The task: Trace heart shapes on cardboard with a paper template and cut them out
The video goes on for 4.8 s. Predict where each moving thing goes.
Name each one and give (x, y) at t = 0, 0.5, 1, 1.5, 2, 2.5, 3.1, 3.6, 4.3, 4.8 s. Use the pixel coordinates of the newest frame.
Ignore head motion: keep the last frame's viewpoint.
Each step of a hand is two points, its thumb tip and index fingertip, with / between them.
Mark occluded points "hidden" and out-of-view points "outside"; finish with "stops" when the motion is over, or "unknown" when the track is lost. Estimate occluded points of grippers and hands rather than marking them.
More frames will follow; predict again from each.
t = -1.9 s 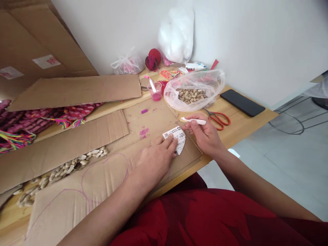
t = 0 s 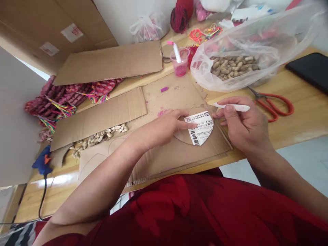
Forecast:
white marker pen: (232, 107) (233, 107) (233, 108) (234, 106) (209, 91) (205, 89) (202, 84) (204, 97) (195, 101) (196, 104)
heart template with printed label: (195, 128) (195, 128) (195, 131) (195, 131) (194, 132) (194, 132) (195, 131) (189, 136) (186, 141) (187, 144)
cardboard strip with traced hearts: (149, 154) (149, 154) (149, 154) (149, 154) (149, 154) (149, 154) (139, 145) (132, 147) (134, 154) (137, 155)
left hand: (174, 126)/(198, 126) (189, 140)/(197, 124) (190, 148)/(195, 127) (189, 146)/(195, 126) (190, 147)/(195, 127) (190, 146)/(195, 128) (196, 130)/(191, 109) (187, 117)/(187, 111) (186, 122)/(187, 116) (188, 124)/(189, 119)
right hand: (227, 106)/(219, 103) (225, 106)/(219, 104) (225, 109)/(218, 106) (225, 109)/(218, 106) (208, 102)/(206, 106) (206, 102)/(206, 105) (205, 99)/(204, 102) (201, 107)/(200, 112) (200, 112)/(203, 118) (196, 115)/(200, 118)

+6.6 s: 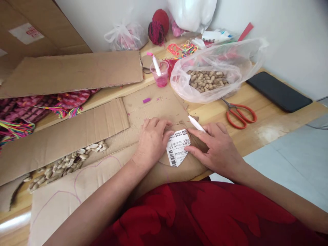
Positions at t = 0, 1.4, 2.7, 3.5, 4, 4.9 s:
left hand: (170, 130)/(170, 126) (164, 151)/(175, 144) (157, 156)/(169, 148) (168, 157)/(177, 146) (170, 160)/(175, 145) (178, 170)/(176, 145)

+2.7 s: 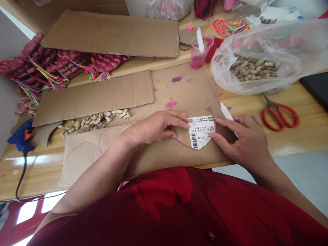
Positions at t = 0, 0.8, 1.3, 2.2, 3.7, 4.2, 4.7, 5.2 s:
white marker pen: (229, 118) (230, 113) (228, 114) (229, 116) (229, 118) (263, 119) (275, 133) (202, 147)
left hand: (178, 134)/(193, 130) (188, 138)/(200, 130) (188, 142)/(197, 130) (195, 153)/(198, 129) (184, 130)/(196, 132) (193, 131)/(197, 131) (187, 129)/(199, 134) (190, 132)/(193, 127)
right hand: (211, 132)/(215, 119) (212, 131)/(218, 119) (213, 132)/(216, 119) (213, 133)/(217, 120) (211, 131)/(214, 121) (241, 126)/(247, 108) (271, 125)/(247, 123) (192, 148)/(194, 149)

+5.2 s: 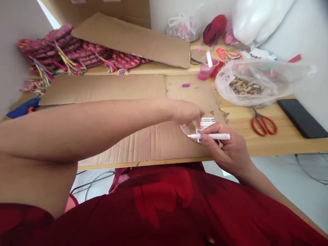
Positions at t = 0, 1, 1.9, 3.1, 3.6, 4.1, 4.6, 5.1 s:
white marker pen: (210, 136) (227, 120) (185, 116) (175, 121) (171, 110) (176, 120) (182, 114) (183, 112)
left hand: (197, 128)/(198, 126) (205, 137)/(199, 130) (197, 142)/(202, 140) unknown
right hand: (202, 136)/(202, 139) (235, 114)/(227, 119) (179, 120)/(184, 124) (171, 125)/(179, 127) (168, 116)/(175, 115) (172, 125)/(180, 127) (177, 118)/(181, 119) (180, 117)/(182, 119)

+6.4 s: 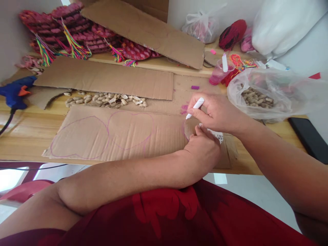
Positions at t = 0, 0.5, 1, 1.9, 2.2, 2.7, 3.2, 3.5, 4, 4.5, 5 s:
white marker pen: (196, 107) (198, 108) (194, 111) (194, 129) (190, 124) (191, 117) (196, 107) (204, 105) (208, 106) (214, 107) (213, 108)
heart template with printed label: (203, 131) (202, 132) (201, 134) hidden hidden (197, 135) (202, 132) stops
left hand: (203, 142)/(207, 134) (205, 142)/(208, 133) (202, 144)/(207, 139) (199, 148)/(205, 145) (200, 147)/(207, 143) (201, 145)/(208, 141) (207, 141)/(209, 132) (208, 141)/(210, 131) (208, 142)/(209, 131) (206, 140)/(209, 129) (203, 141)/(210, 129)
right hand: (189, 111)/(191, 114) (192, 109)/(194, 112) (189, 112)/(191, 115) (189, 134)/(194, 139) (184, 130)/(191, 135) (186, 121)/(190, 125) (191, 109)/(192, 112) (197, 107)/(199, 110) (202, 107)/(204, 111) (206, 109)/(209, 113) (209, 109)/(211, 113)

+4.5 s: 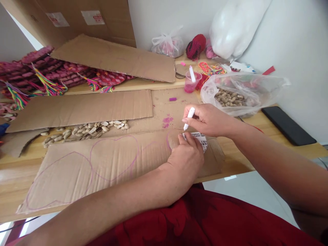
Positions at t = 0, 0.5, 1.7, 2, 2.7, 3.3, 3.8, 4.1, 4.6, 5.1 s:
white marker pen: (190, 118) (189, 118) (178, 118) (178, 117) (190, 117) (193, 117) (190, 118) (190, 119) (191, 117) (195, 116)
right hand: (183, 120)/(187, 123) (186, 120)/(188, 123) (173, 120)/(176, 124) (173, 119)/(176, 123) (185, 119)/(190, 123) (189, 118)/(192, 122) (186, 120)/(190, 124) (185, 120)/(189, 124) (187, 119)/(191, 122) (191, 117)/(194, 120)

